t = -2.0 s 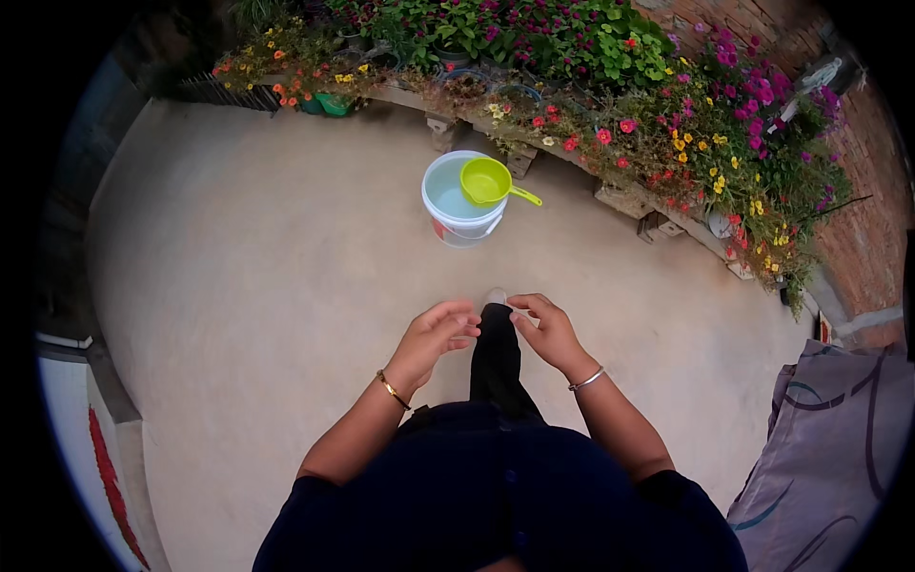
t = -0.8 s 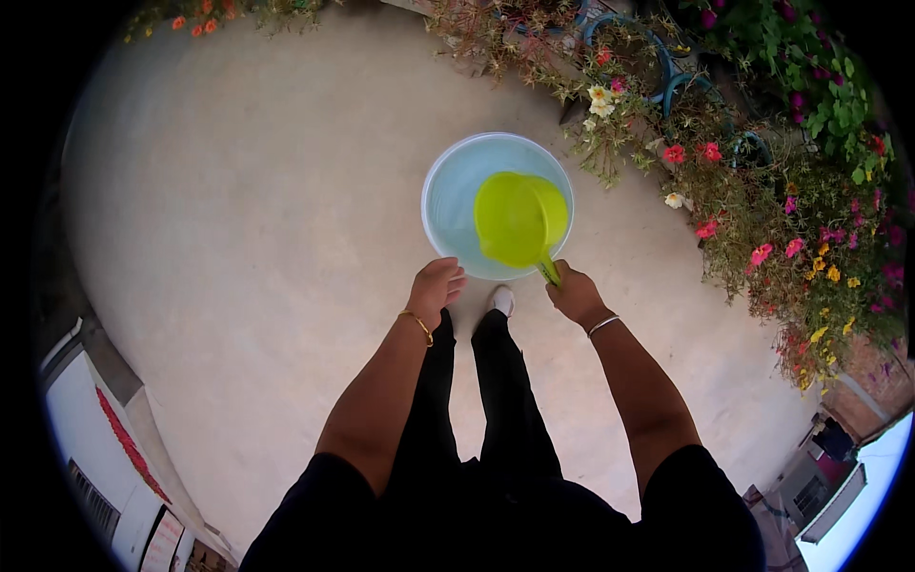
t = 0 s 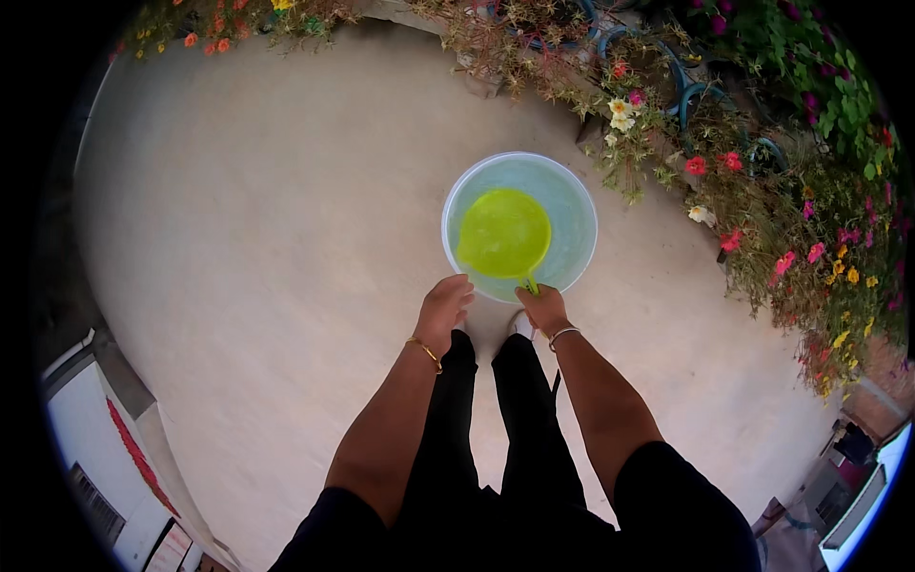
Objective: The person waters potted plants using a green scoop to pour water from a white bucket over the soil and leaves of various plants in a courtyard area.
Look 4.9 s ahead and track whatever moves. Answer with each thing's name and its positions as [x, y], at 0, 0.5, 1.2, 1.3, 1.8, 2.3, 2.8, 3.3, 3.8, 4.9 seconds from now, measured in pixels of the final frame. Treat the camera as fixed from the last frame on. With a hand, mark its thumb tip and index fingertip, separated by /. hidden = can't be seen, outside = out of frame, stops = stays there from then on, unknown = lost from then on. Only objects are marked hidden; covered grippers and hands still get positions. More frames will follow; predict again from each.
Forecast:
green plastic water scoop: [505, 235] [512, 386] hidden hidden hidden hidden hidden hidden hidden hidden
left hand: [463, 285]/[466, 279] [400, 294]/[406, 251] unknown
right hand: [519, 293]/[526, 307] [557, 406]/[566, 417] unknown

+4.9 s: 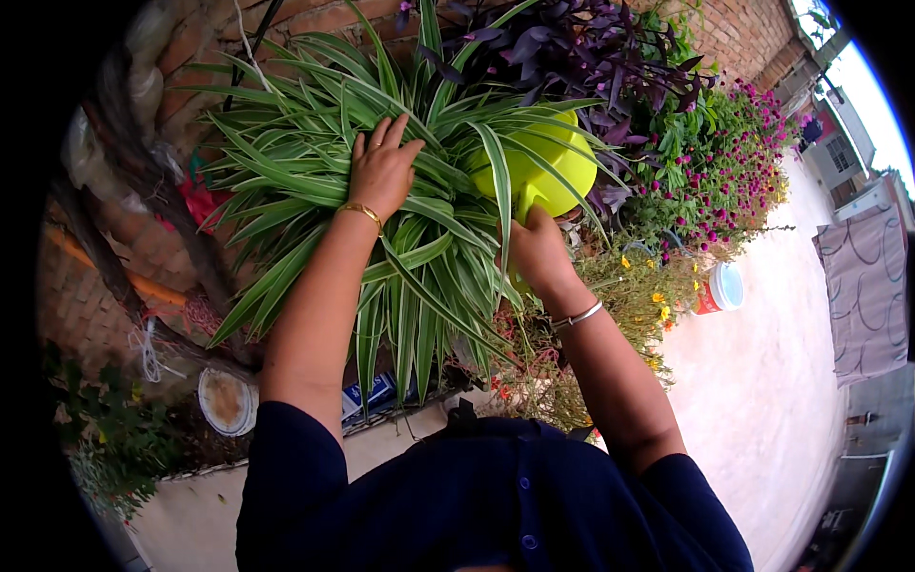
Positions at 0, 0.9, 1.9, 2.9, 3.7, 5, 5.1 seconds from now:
green plastic water scoop: [540, 163] [548, 164] [683, 334] [706, 326] [774, 297] [724, 287] [724, 286]
right hand: [501, 217]/[505, 221] [519, 221]/[520, 229] [675, 385]/[673, 386] [709, 360]/[701, 359] [772, 325]/[767, 322] [724, 299]/[723, 302] [726, 297]/[724, 301]

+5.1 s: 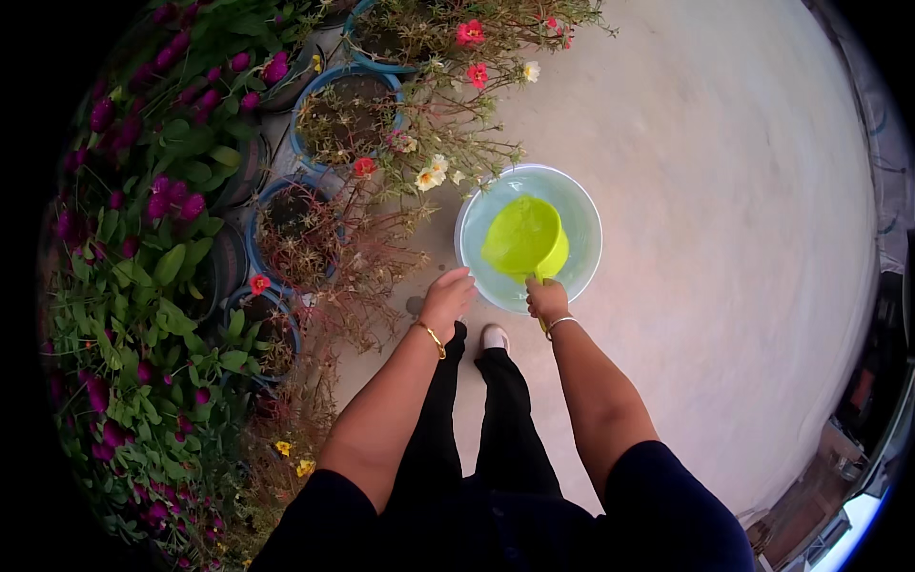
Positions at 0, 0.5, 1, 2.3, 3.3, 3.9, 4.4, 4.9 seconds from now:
green plastic water scoop: [525, 240] [566, 361] outside [169, 546] [163, 513] [156, 504] stops
left hand: [466, 283]/[468, 275] [405, 468]/[416, 439] outside/[265, 568] outside outside outside unknown
right hand: [531, 282]/[531, 293] [602, 445]/[601, 451] outside [193, 558]/[192, 553] [180, 522]/[183, 522] [178, 517]/[181, 512] stops

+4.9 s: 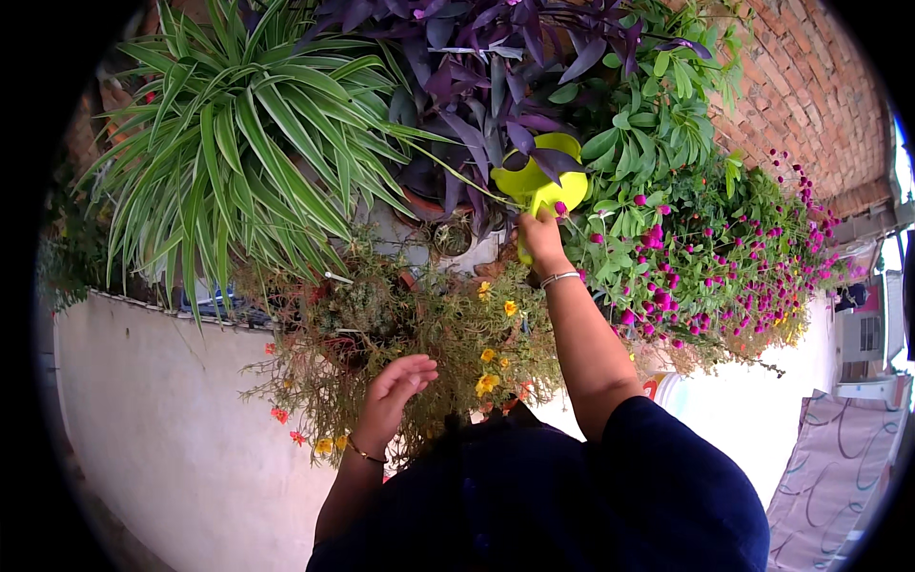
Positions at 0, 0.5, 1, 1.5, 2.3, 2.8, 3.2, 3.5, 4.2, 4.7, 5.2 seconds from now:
green plastic water scoop: [543, 174] [560, 184] [554, 186] [570, 177] [737, 320] [746, 423] [680, 446] [678, 451] [668, 495] [714, 447] [689, 412]
right hand: [519, 216]/[519, 218] [539, 250]/[540, 247] [531, 252]/[535, 248] [540, 247]/[554, 232] [683, 397]/[686, 381] [693, 481]/[701, 467] [644, 510]/[640, 505] [642, 516]/[636, 510] [633, 552]/[626, 549] [697, 466]/[691, 467] [678, 427]/[675, 429]

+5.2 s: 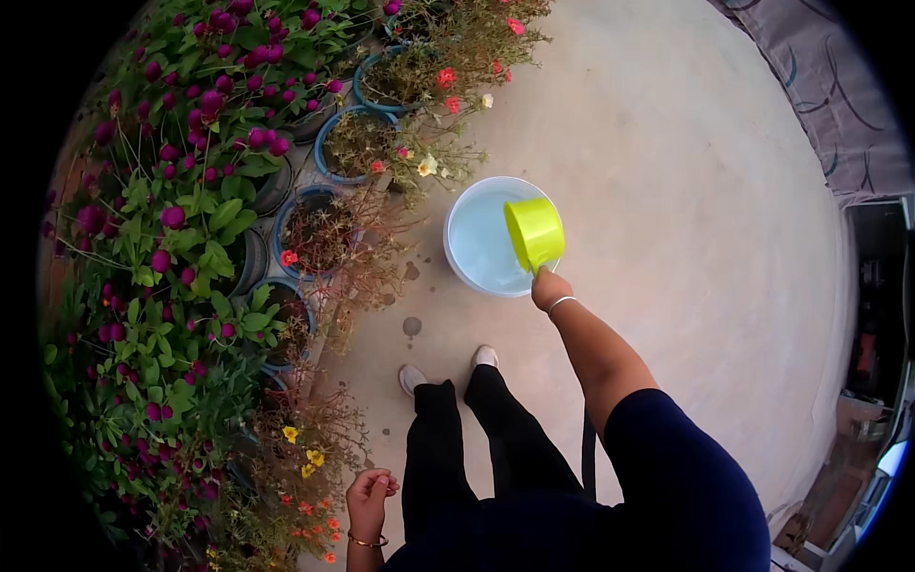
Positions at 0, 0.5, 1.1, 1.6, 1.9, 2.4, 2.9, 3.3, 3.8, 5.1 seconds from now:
green plastic water scoop: [533, 233] [496, 229] [514, 213] hidden hidden [76, 405] [71, 394] hidden hidden hidden
left hand: [383, 477]/[387, 474] [385, 485]/[376, 474] [371, 499]/[375, 489] [268, 535]/[267, 526] [251, 542]/[250, 535] [285, 549]/[281, 543] [289, 547]/[285, 542] [278, 546]/[276, 539] [223, 514]/[221, 505] unknown
right hand: [539, 279]/[544, 277] [505, 266]/[508, 272] [596, 324]/[596, 332] unknown

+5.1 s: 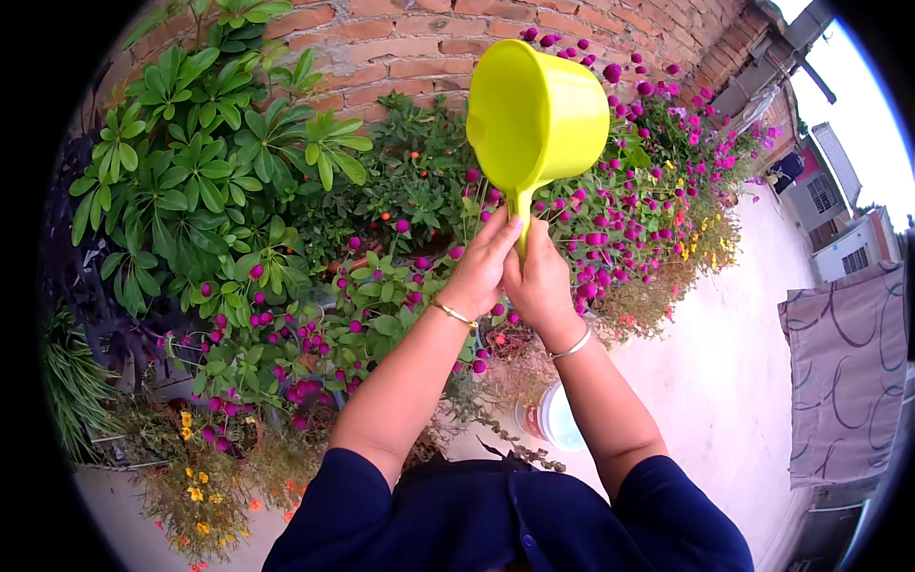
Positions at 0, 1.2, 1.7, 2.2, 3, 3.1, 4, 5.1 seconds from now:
green plastic water scoop: [536, 119] [561, 403] [596, 424] [662, 321] [524, 147] [523, 141] [636, 196] [618, 122]
left hand: [517, 219]/[531, 204] [551, 422]/[552, 428] [599, 467]/[596, 470] [674, 392]/[668, 389] [514, 166]/[526, 174] [511, 163]/[523, 171] [645, 221]/[655, 232] [597, 141]/[614, 145]
right hand: [511, 245]/[522, 226] [551, 424]/[545, 430] [593, 470]/[590, 473] [664, 396]/[658, 400] [516, 182]/[512, 183] [513, 178]/[509, 181] [647, 238]/[639, 238] [600, 152]/[610, 150]

